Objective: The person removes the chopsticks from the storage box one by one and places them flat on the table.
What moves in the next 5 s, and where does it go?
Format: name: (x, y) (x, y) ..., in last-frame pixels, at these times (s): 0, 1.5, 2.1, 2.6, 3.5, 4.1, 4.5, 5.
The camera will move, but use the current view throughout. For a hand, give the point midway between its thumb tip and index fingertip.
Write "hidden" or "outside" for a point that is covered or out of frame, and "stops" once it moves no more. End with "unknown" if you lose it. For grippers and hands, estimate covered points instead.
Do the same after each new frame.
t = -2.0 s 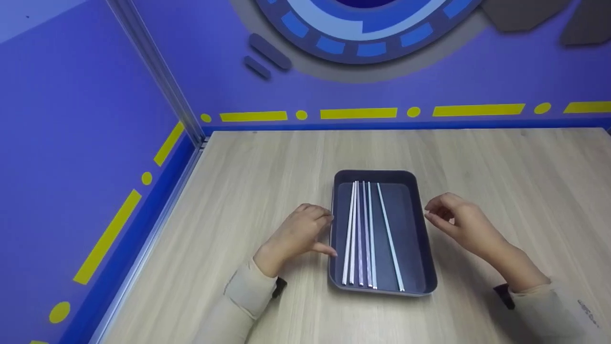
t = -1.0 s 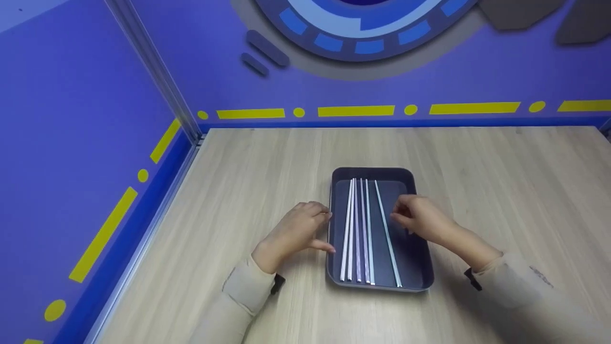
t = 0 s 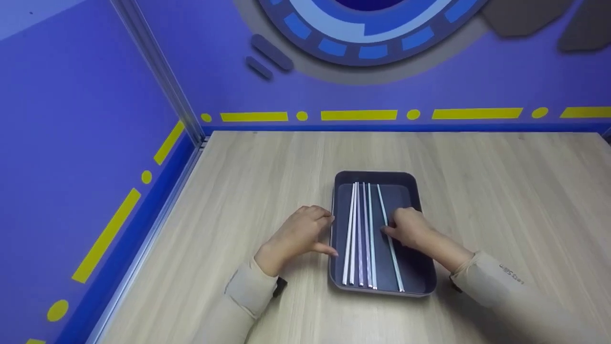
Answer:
pale green chopstick: (390, 236) (393, 233) (413, 223) (430, 220) (440, 226) (440, 229) stops
right hand: (391, 234) (395, 230) (416, 218) (432, 217) (443, 222) (442, 226) stops

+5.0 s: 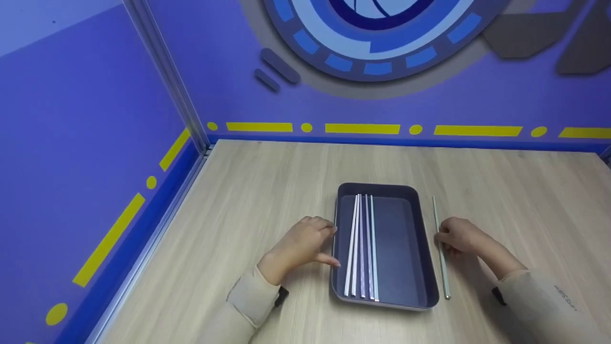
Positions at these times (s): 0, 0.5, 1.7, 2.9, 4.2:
right hand: (442, 244) (441, 245) (443, 229) (412, 227) (381, 247)

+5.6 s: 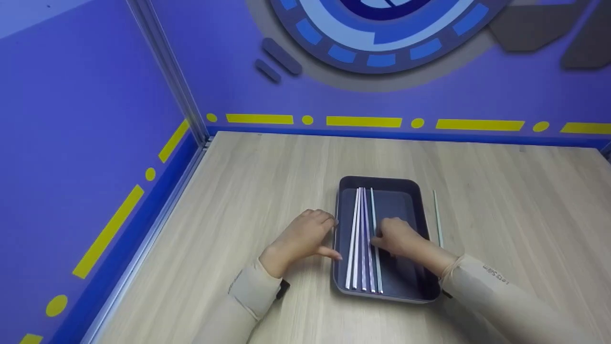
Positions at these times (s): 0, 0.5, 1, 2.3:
pale green chopstick: (376, 240) (377, 240) (379, 238) (390, 232)
right hand: (380, 246) (380, 245) (382, 245) (395, 238)

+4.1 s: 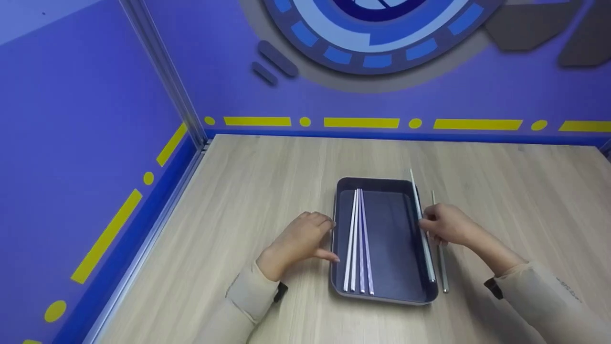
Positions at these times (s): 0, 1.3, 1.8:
pale green chopstick: (422, 225) (450, 232) (452, 237)
right hand: (427, 229) (454, 237) (455, 242)

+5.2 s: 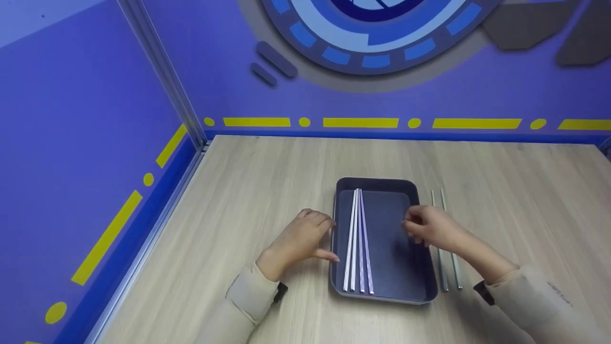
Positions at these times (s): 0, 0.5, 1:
right hand: (408, 230) (392, 235) (385, 238)

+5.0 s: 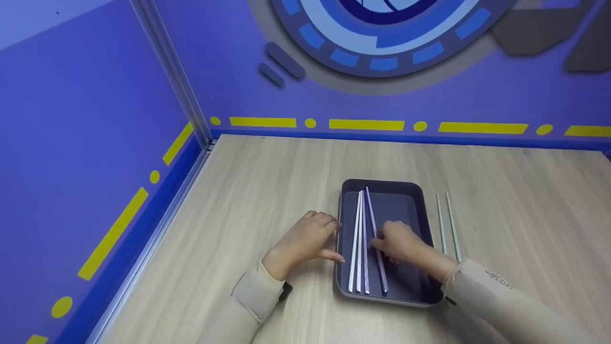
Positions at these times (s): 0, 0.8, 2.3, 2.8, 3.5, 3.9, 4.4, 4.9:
purple chopstick: (376, 238) (386, 230) (431, 212) (445, 215) (458, 226) (462, 232) (468, 238) (467, 240)
right hand: (378, 249) (391, 238) (435, 222) (450, 225) (464, 234) (468, 241) (471, 248) (470, 250)

